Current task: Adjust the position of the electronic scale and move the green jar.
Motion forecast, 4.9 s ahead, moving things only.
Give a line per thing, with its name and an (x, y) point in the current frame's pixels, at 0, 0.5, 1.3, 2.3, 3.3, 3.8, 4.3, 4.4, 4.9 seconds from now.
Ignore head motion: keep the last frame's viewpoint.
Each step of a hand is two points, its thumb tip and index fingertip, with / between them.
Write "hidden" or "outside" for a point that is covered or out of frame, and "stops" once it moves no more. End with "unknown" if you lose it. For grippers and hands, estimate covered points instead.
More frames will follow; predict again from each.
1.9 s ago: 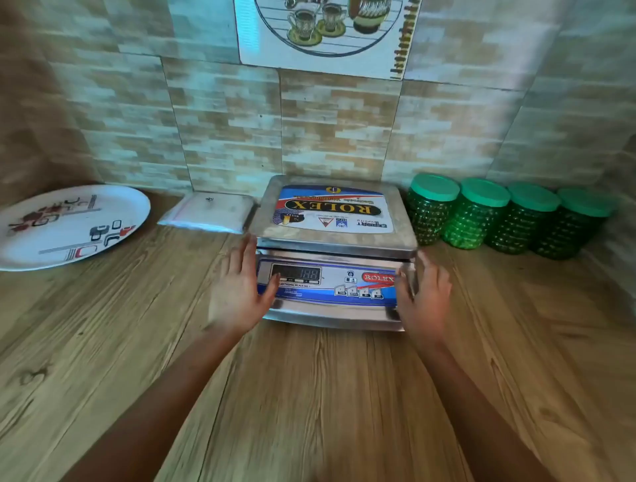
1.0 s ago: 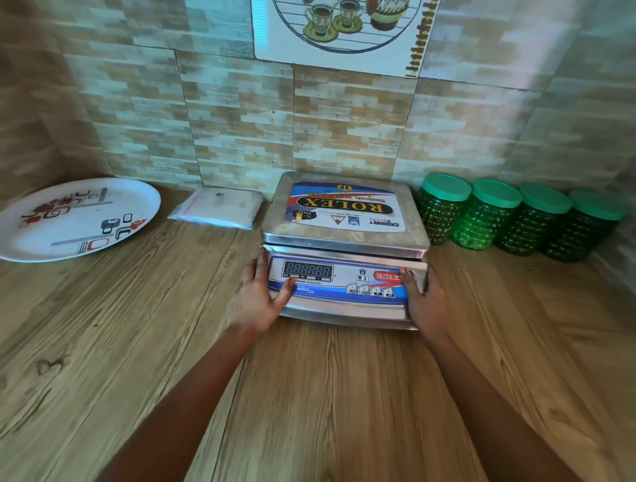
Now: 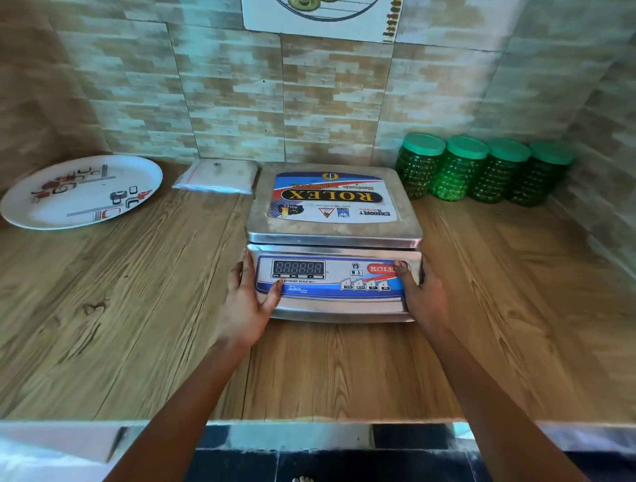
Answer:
steel electronic scale: (334, 240) (332, 253) (334, 259) (295, 258) stops
left hand: (280, 281)/(246, 247) (272, 306)/(236, 269) (267, 321)/(231, 280) (447, 330)/(428, 277) (609, 275)/(591, 234) (568, 180)/(560, 148) (531, 155)/(517, 127) (531, 165)/(517, 132) (526, 176)/(522, 130)
right hand: (397, 263)/(405, 260) (400, 284)/(410, 279) (400, 297)/(410, 292) (469, 302)/(487, 275) (609, 264)/(610, 241) (601, 157)/(604, 139) (530, 151)/(541, 127) (529, 152)/(538, 127) (541, 176)/(537, 136)

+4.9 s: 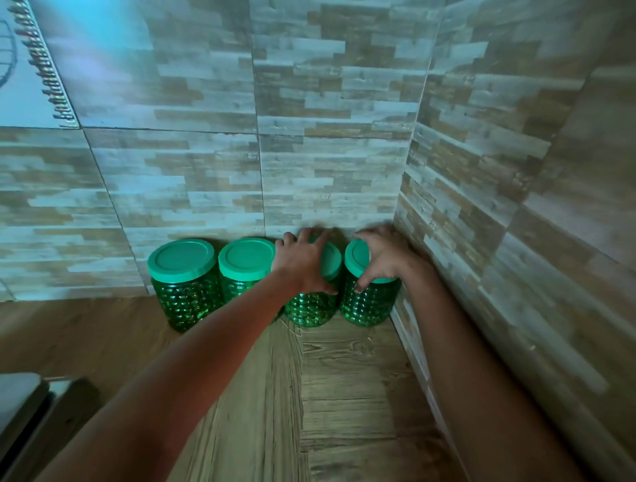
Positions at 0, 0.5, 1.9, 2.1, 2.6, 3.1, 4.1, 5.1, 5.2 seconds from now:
green jar with lid: (187, 283) (187, 283) (187, 283) (187, 283) (187, 283) (191, 286) (260, 359) outside outside
bright green jar with lid: (248, 275) (248, 275) (248, 275) (248, 275) (248, 275) (250, 284) (380, 359) outside outside
green jar with lid: (312, 284) (306, 354) outside outside stops
dark green jar with lid: (371, 283) (404, 339) outside outside stops
left hand: (336, 294)/(329, 226) (344, 379)/(331, 271) outside unknown
right hand: (356, 293)/(355, 231) (391, 368)/(375, 261) unknown

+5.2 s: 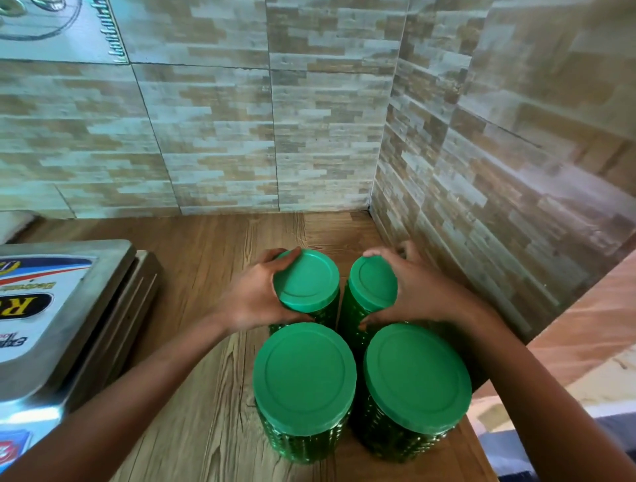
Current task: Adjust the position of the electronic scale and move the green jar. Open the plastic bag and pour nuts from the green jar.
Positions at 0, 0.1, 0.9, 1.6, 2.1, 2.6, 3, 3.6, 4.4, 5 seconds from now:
left hand: (317, 324)/(301, 247) (317, 322)/(302, 247) (312, 323)/(304, 249) (299, 299)/(300, 243) (237, 325)/(244, 264) outside outside outside outside outside
right hand: (361, 329)/(359, 250) (360, 328)/(358, 249) (356, 327)/(368, 247) (335, 300)/(344, 238) (269, 309)/(282, 243) outside outside (7, 443)/(101, 385) (21, 447)/(71, 449) (123, 463)/(158, 438)

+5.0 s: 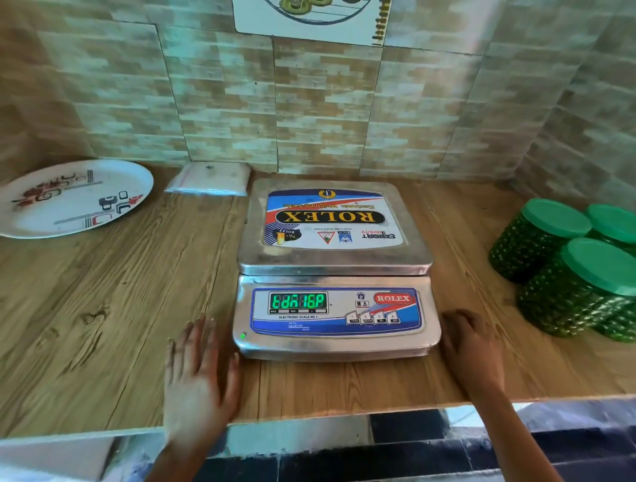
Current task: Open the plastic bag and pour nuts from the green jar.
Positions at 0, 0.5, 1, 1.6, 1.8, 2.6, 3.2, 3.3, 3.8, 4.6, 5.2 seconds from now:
left hand: (234, 351)/(212, 327) (230, 357)/(208, 333) (232, 359)/(206, 329) (231, 361)/(208, 330) (232, 360)/(209, 331) (232, 362)/(210, 331) (231, 359)/(209, 330) (231, 358)/(209, 329) (232, 360)/(213, 333) (142, 275)/(151, 262) (149, 228)/(156, 216)
right hand: (440, 327)/(446, 317) (439, 327)/(444, 318) (440, 328)/(446, 316) (440, 329)/(444, 320) (442, 329)/(445, 319) (441, 329)/(443, 318) (442, 329)/(443, 319) (442, 329)/(443, 320) (452, 329)/(450, 317) (209, 263)/(200, 248) (202, 231)/(202, 219)

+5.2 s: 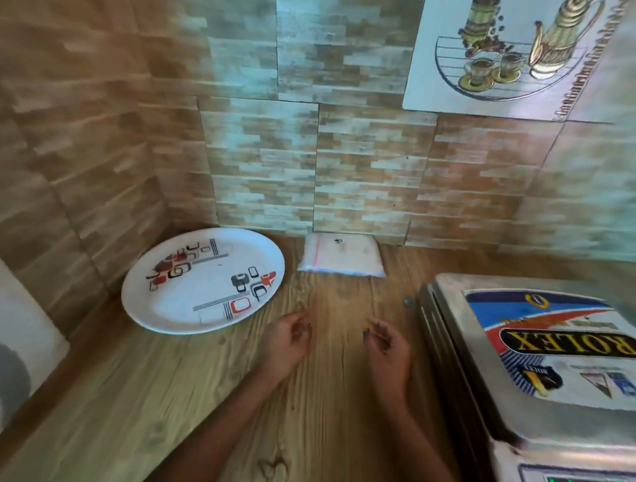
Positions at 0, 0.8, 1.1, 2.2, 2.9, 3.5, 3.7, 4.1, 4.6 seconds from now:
clear zip plastic bag: hidden hidden hidden hidden hidden hidden hidden (332, 252) (326, 273)
left hand: (306, 328)/(308, 310) (305, 261)/(302, 243) (301, 263)/(297, 251) (316, 275)/(323, 262) (319, 263)/(327, 254) (322, 258)/(323, 256) (322, 264)/(320, 263) (313, 248)/(311, 241) (319, 227)/(312, 214)
right hand: (364, 334)/(366, 319) (376, 277)/(385, 271) (384, 268)/(393, 261) (351, 278)/(352, 269) (347, 283)/(357, 266) (349, 283)/(351, 279) (349, 284)/(351, 286) (338, 279)/(341, 277) (362, 265)/(368, 259)

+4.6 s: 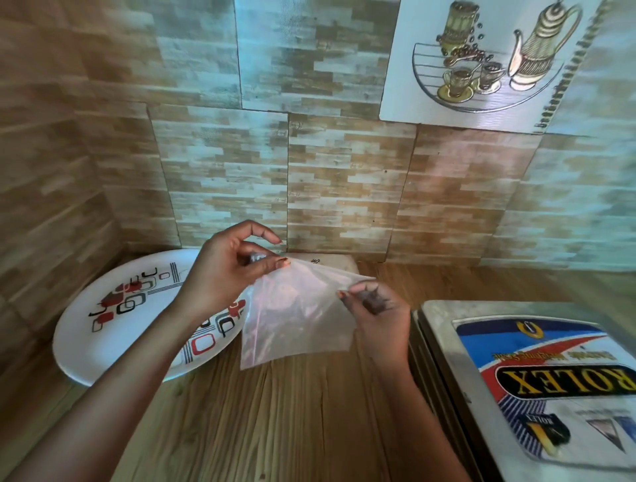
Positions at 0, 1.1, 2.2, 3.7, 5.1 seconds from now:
clear zip plastic bag: (298, 311) outside outside outside outside
left hand: (287, 260)/(280, 243) outside outside outside outside
right hand: (340, 296)/(347, 291) outside outside outside outside

